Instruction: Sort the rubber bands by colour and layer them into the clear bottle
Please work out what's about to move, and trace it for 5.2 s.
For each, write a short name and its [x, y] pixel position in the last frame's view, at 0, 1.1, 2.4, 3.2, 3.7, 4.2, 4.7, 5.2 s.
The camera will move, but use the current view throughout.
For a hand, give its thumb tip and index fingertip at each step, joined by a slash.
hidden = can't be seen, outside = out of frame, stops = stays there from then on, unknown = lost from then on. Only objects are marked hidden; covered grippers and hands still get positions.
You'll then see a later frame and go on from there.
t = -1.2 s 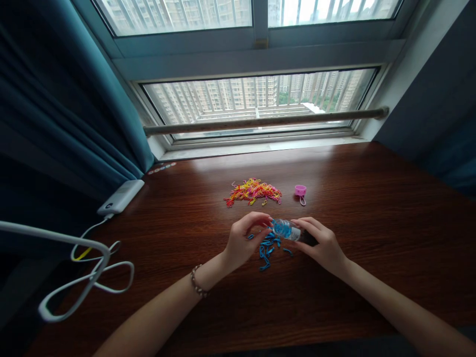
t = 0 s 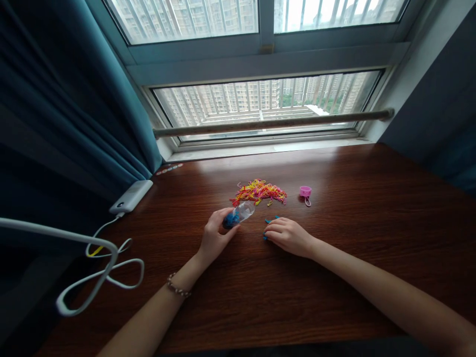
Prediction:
clear plastic bottle: [238, 215] [250, 224] [255, 231] [255, 231] [256, 230] [256, 232] [250, 225] [271, 230]
bunch of blue rubber bands: [268, 229] [276, 237] [278, 232] [273, 231] [271, 229] [280, 244] stops
left hand: [237, 225]/[235, 211] [242, 231]/[244, 216] [248, 238]/[252, 223] [248, 240]/[251, 223] [249, 240]/[251, 223] [249, 241]/[251, 223] [247, 239]/[245, 220] [259, 251]/[255, 223]
right hand: [270, 239]/[266, 240] [274, 249]/[273, 230] [275, 230]/[275, 228] [276, 229]/[277, 227] [278, 228]/[277, 226] [280, 232]/[273, 224] [281, 230]/[274, 220] [270, 241]/[268, 220]

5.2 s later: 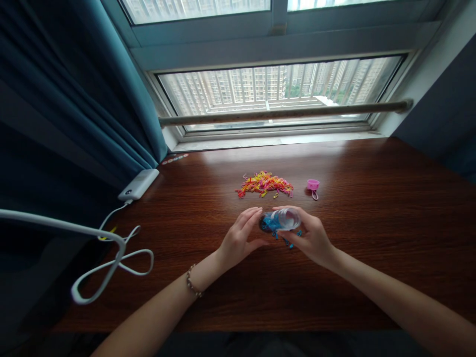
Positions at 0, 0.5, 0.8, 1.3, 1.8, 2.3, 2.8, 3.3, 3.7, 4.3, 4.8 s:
clear plastic bottle: [280, 221] [320, 209] [321, 210] [315, 219] [310, 225] [310, 224] [312, 222] [311, 218] [290, 200] [259, 204] [256, 201]
bunch of blue rubber bands: [290, 239] [290, 239] [296, 233] [288, 223] [294, 218] [295, 217] [300, 215] [302, 213] hidden hidden hidden
small bunch of blue rubber bands: hidden hidden hidden [290, 236] [290, 236] [290, 236] [290, 236] [290, 236] [290, 236] [279, 227] [277, 221]
left hand: [266, 241]/[263, 213] [293, 259]/[278, 212] [296, 240]/[292, 228] [286, 224]/[289, 222] [291, 221]/[292, 218] [290, 220]/[290, 215] [292, 217]/[296, 215] [292, 216]/[290, 204] [293, 219]/[290, 201] [261, 218]/[256, 203] [256, 212]/[251, 197]
right hand: [280, 231]/[278, 211] [319, 217]/[315, 204] [319, 219]/[315, 203] [317, 228]/[308, 211] [308, 236]/[301, 217] [307, 237]/[301, 218] [308, 232]/[302, 215] [309, 228]/[304, 210] [295, 219]/[298, 201] [282, 238]/[276, 229] [282, 219]/[277, 214]

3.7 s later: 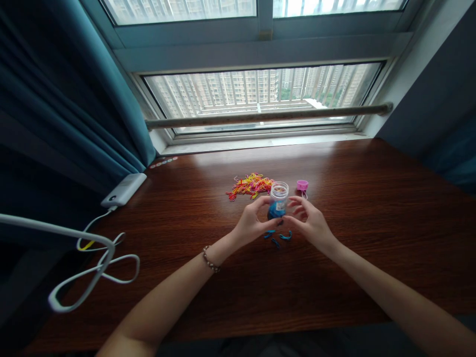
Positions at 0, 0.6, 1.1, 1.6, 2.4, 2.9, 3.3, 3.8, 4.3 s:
clear plastic bottle: [278, 201] [249, 207] [247, 204] [250, 205] [257, 207] [256, 209] [258, 207] [256, 207] [311, 186]
small bunch of blue rubber bands: [277, 237] [269, 229] [266, 224] [266, 225] [271, 196] [262, 196] [256, 196] hidden hidden
left hand: [281, 220]/[278, 202] [251, 220]/[245, 205] [245, 214]/[240, 200] [246, 215]/[242, 201] [251, 218]/[248, 204] [254, 221]/[251, 207] [255, 223]/[251, 207] [254, 224]/[251, 207] [256, 225]/[258, 210]
right hand: [283, 220]/[287, 202] [272, 240]/[266, 232] [272, 220]/[267, 216] [268, 229]/[262, 228] [273, 196]/[272, 192] [264, 195]/[263, 193] [259, 189]/[260, 189] [254, 220]/[258, 189] [309, 190]/[326, 166]

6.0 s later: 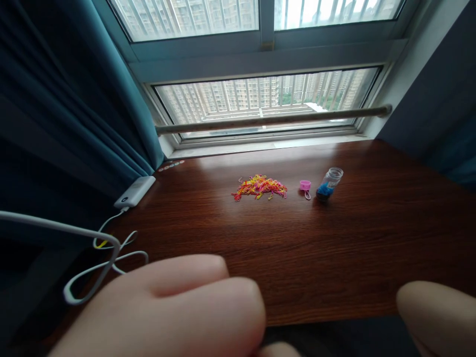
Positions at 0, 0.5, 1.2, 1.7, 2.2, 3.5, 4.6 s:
yellow rubber band: [270, 197] [270, 197] [270, 197] [258, 197] [257, 203] [258, 236] [258, 236]

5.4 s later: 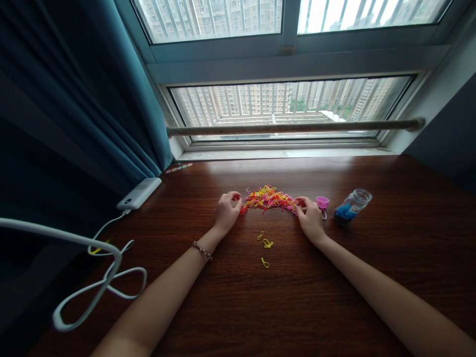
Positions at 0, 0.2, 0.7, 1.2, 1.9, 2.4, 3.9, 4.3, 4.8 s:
left hand: [241, 200]/[242, 198] [239, 201]/[240, 202] [247, 206]/[245, 208] [254, 210]/[254, 211] [256, 212]/[257, 213] [250, 205]/[251, 205] [246, 206]/[246, 206] [250, 206]/[248, 207] [246, 203]/[248, 203]
right hand: [297, 205]/[295, 201] [295, 205]/[294, 200] [275, 241]/[263, 239] [301, 208]/[297, 201] [298, 206]/[297, 198] [296, 207]/[296, 199] [284, 220]/[278, 222] [296, 207]/[292, 203] [296, 209]/[288, 203]

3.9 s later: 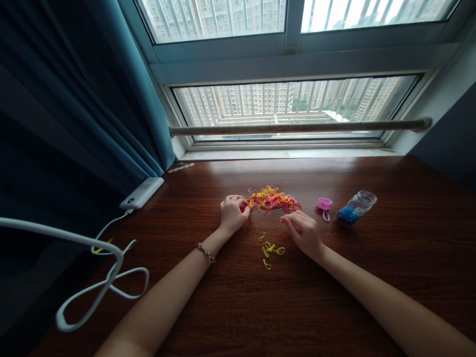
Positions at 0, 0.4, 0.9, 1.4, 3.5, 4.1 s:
left hand: [248, 206]/[248, 207] [252, 207]/[251, 208] [249, 204]/[250, 204] [249, 204]/[250, 204] [264, 223]/[262, 225] [251, 207]/[253, 207]
right hand: [287, 221]/[281, 223] [299, 208]/[295, 204] [299, 210]/[291, 204] [297, 206]/[295, 205] unknown

